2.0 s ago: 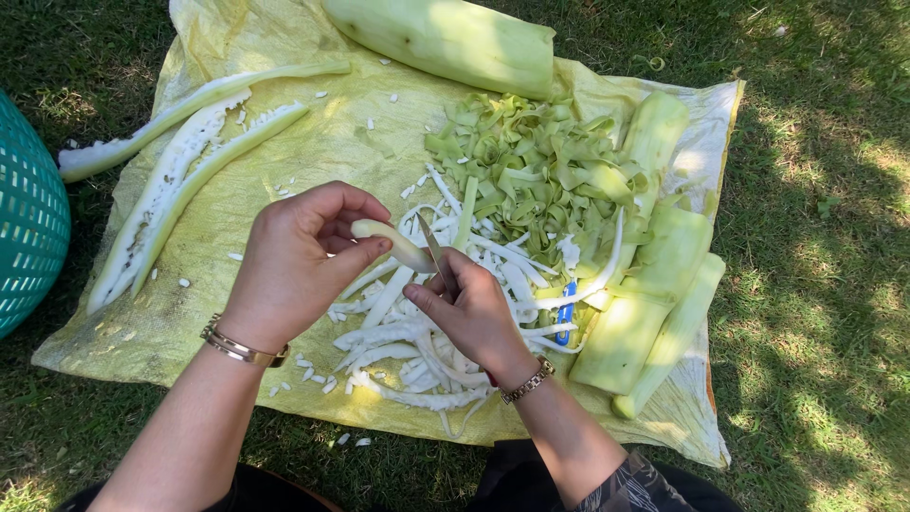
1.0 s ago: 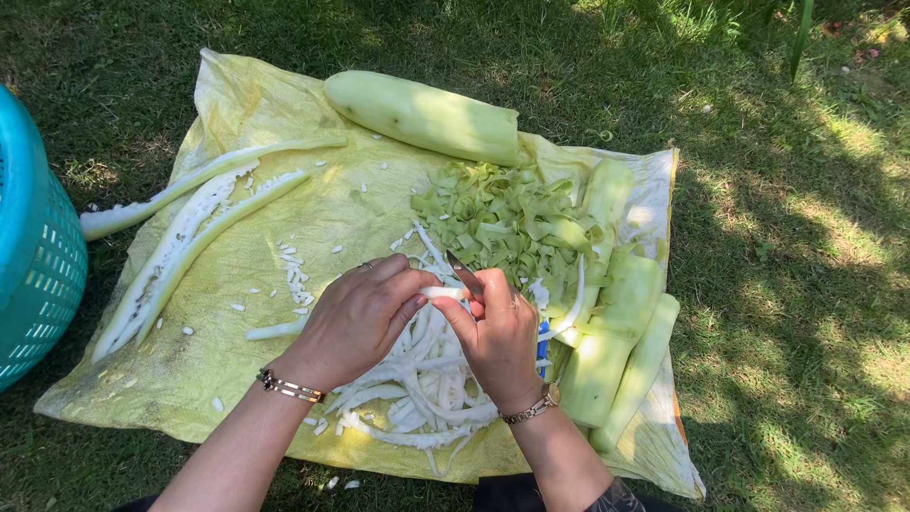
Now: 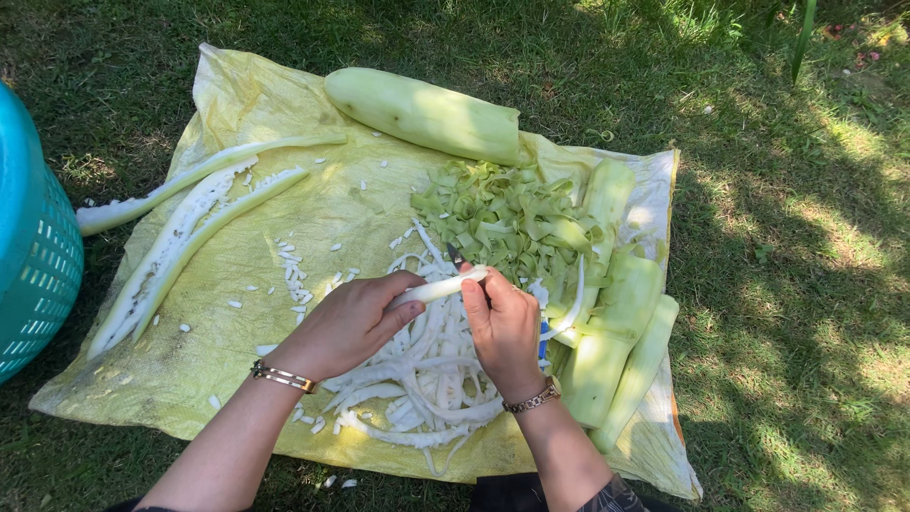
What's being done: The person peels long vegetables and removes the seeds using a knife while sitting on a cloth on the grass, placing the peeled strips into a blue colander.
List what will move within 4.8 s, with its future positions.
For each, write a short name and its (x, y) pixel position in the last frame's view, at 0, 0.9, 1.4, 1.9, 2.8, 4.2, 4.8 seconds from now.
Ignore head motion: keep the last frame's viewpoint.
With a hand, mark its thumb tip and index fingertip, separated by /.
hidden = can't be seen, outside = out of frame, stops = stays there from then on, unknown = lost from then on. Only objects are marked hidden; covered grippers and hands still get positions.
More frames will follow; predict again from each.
red-handled knife: (466, 276) (448, 307) (485, 287) (445, 300) (443, 305) (480, 291) (476, 281)
long pale gourd strip: (412, 296) (439, 300) (437, 285) (445, 297) (454, 302) (469, 285) (470, 278)
left hand: (418, 303)/(416, 289) (426, 309)/(431, 291) (415, 303)/(423, 287) (430, 309)/(431, 294) (431, 316)/(430, 297) (423, 306)/(440, 289) (427, 308)/(433, 287)
right hand: (470, 280)/(468, 271) (427, 308)/(435, 298) (470, 284)/(474, 295) (437, 303)/(434, 304) (433, 306)/(436, 316) (441, 299)/(465, 297) (467, 286)/(460, 302)

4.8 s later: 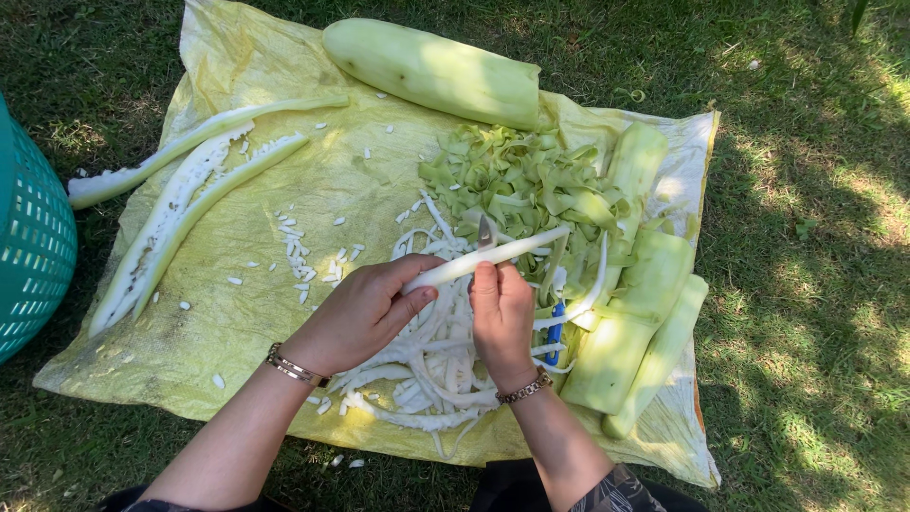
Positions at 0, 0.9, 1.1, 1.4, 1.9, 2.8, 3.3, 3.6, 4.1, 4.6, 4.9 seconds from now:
red-handled knife: (489, 259) (447, 291) (438, 281) (431, 324) outside (282, 257) (445, 371) (462, 366) (498, 311) (517, 285) (499, 267)
long pale gourd strip: (483, 257) (501, 242) (488, 218) (348, 197) outside outside hidden hidden hidden hidden hidden
long pale gourd strip: (199, 203) (199, 203) (199, 203) (199, 203) (199, 203) (199, 203) (230, 209) (289, 217) (410, 322) (391, 287) (409, 304)
left hand: (436, 290)/(442, 267) (436, 291)/(426, 288) (419, 268)/(408, 276) (300, 220)/(302, 246) outside outside (227, 250)/(209, 224) (306, 218)/(306, 231) (397, 324)/(418, 357) (419, 283)/(420, 303) (414, 307)/(414, 338)
right hand: (479, 265)/(472, 281) (443, 284)/(443, 292) (433, 287)/(441, 299) (423, 237)/(393, 254) outside (200, 228)/(222, 219) (414, 313)/(411, 314) (432, 317)/(425, 313) (500, 242)/(483, 228) (523, 254)/(499, 258) (451, 312)/(499, 290)

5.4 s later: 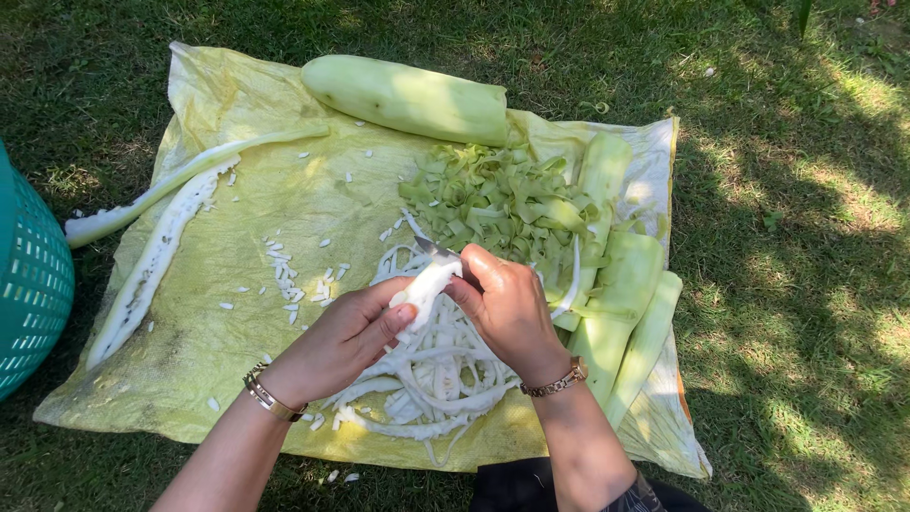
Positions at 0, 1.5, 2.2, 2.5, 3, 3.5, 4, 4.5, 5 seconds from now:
red-handled knife: (455, 265) (505, 291) (445, 270) (411, 287) (468, 309) (462, 280) (418, 279) (454, 276) (407, 284)
long pale gourd strip: (407, 309) (410, 290) (424, 280) (422, 273) (423, 300) (418, 286) (426, 273) stops
left hand: (416, 312)/(433, 299) (402, 303)/(422, 299) (407, 297)/(421, 272) (402, 289)/(413, 264) (410, 321)/(418, 272) (408, 308)/(414, 271) (406, 304)/(408, 268) (406, 311)/(412, 276) (405, 305)/(402, 284)
right hand: (437, 284)/(467, 279) (509, 232)/(482, 262) (405, 296)/(450, 292) (410, 287)/(417, 297) (448, 263)/(443, 274) (417, 296)/(439, 288) (410, 285)/(423, 301) (415, 295)/(453, 300) (411, 286)/(420, 308)

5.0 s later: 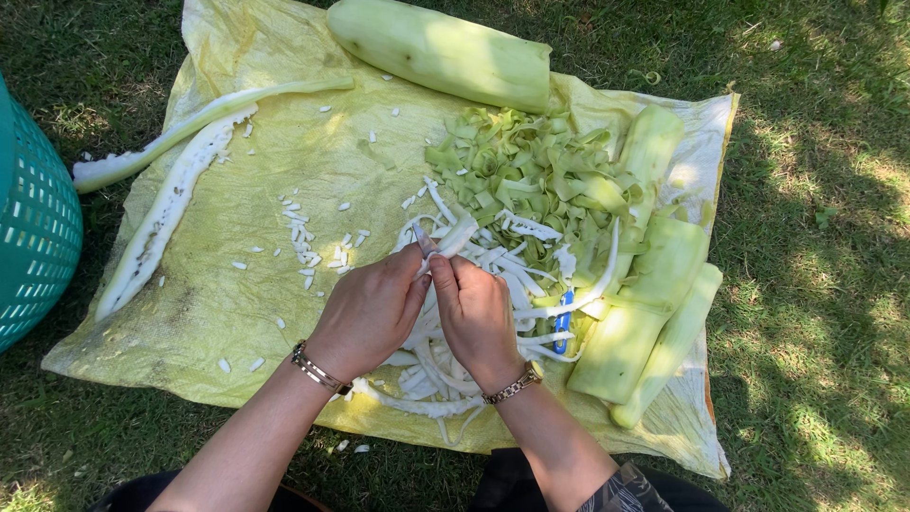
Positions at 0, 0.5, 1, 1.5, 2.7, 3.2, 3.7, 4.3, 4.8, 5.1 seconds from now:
red-handled knife: (431, 256) (463, 248) (420, 276) (526, 283) (501, 252) (484, 265) (436, 262) (489, 250) (475, 249) (508, 246)
long pale gourd strip: (446, 247) (451, 248) (456, 254) (478, 273) (439, 261) (444, 271) (435, 265) (444, 256) (450, 257) (468, 253)
left hand: (427, 279)/(425, 255) (423, 285)/(426, 260) (417, 279)/(424, 251) (421, 330)/(423, 331) (424, 262)/(442, 254) (436, 262)/(456, 267) (416, 246)/(433, 254) (435, 283)/(451, 234) (438, 274)/(450, 229) (437, 276)/(455, 245)
right hand: (434, 259)/(443, 284) (424, 273)/(475, 285) (427, 263)/(428, 312) (536, 212)/(535, 213) (434, 277)/(486, 243) (437, 291)/(468, 265) (429, 273)/(429, 272) (448, 264)/(467, 255) (485, 246)/(479, 281) (462, 262)/(485, 254)

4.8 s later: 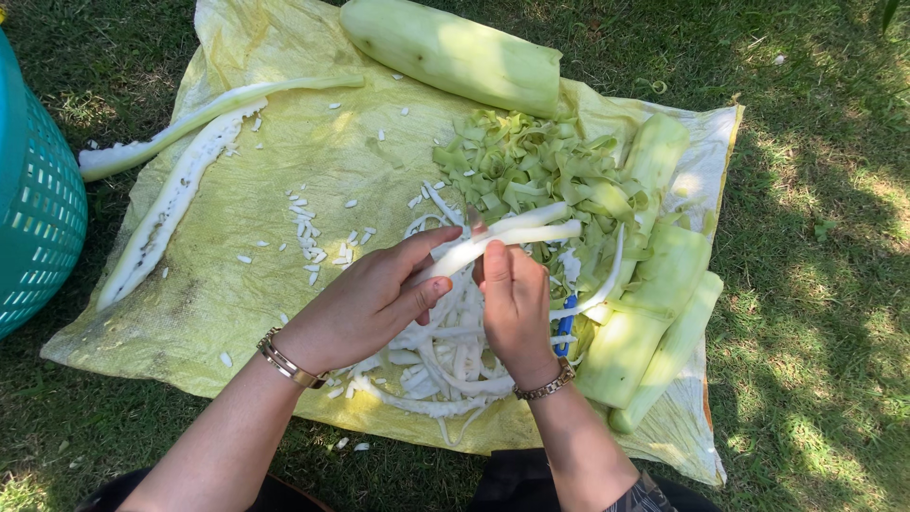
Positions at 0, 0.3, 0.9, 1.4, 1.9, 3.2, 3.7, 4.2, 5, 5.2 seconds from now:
red-handled knife: (482, 250) (516, 248) (495, 249) (462, 254) (501, 246) (257, 275) outside (163, 199) (299, 120) (300, 143)
long pale gourd strip: (458, 257) (476, 254) (464, 248) (469, 251) (475, 236) (363, 220) outside outside stops
long gourd strip with a wide end: (216, 104) (216, 104) (216, 104) (216, 104) (216, 104) (216, 104) (216, 104) (216, 104) (229, 131) (214, 154)
left hand: (447, 274)/(459, 229) (446, 275)/(464, 245) (444, 269)/(452, 249) (445, 274)/(458, 247) (440, 269)/(455, 251) (222, 181)/(275, 191) outside (52, 166)/outside (199, 177)/(229, 164) (216, 182)/(238, 178)
right hand: (493, 248)/(484, 282) (471, 263)/(492, 255) (501, 244)/(486, 275) (452, 262)/(453, 268) (476, 243)/(488, 263) (221, 332)/(264, 314) outside (76, 170)/(98, 175) (284, 116)/(264, 92) (268, 157)/(275, 147)

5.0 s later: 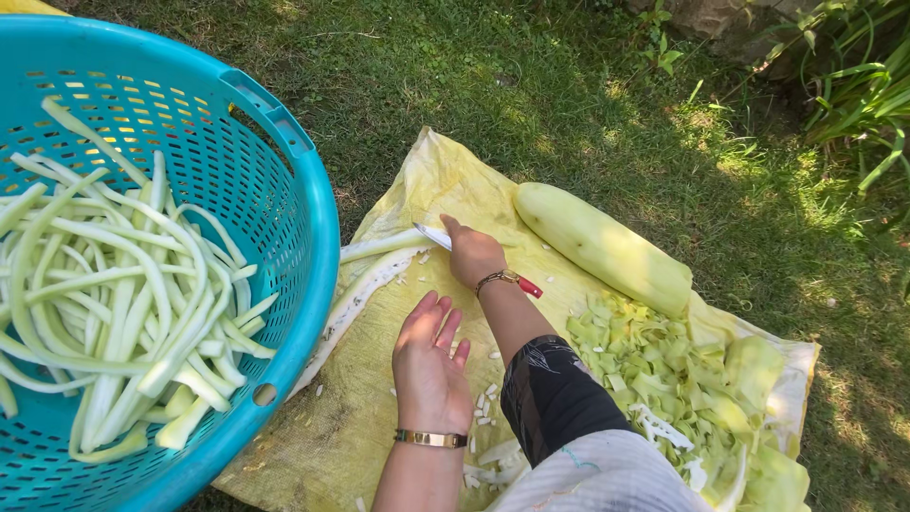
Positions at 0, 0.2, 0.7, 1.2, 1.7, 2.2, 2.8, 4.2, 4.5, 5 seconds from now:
red-handled knife: (469, 252) (487, 282) outside (738, 462) (729, 468) (707, 461) (699, 471) (641, 466) (684, 472) (643, 475)
long gourd strip with a wide end: (398, 240) (399, 266) (470, 359) (569, 452) (604, 464) (610, 467) (637, 461) (630, 450) (634, 459) (622, 451)
left hand: (433, 309)/(436, 292) (428, 309)/(426, 300) (443, 313)/(460, 322) (619, 442)/(623, 447) (643, 477)/(643, 458) (648, 484)/(650, 460) (665, 480)/(666, 450) (662, 482)/(668, 452) (661, 490)/(666, 468) (633, 462)/(641, 452)
right hand: (459, 245)/(447, 221) (456, 287)/(461, 278) outside/(558, 511) (744, 470)/(731, 454) (696, 483)/(733, 465) (704, 487)/(719, 474) (700, 492)/(693, 478) (655, 481)/(634, 491) (697, 454)/(670, 485) (639, 499)/(622, 486)

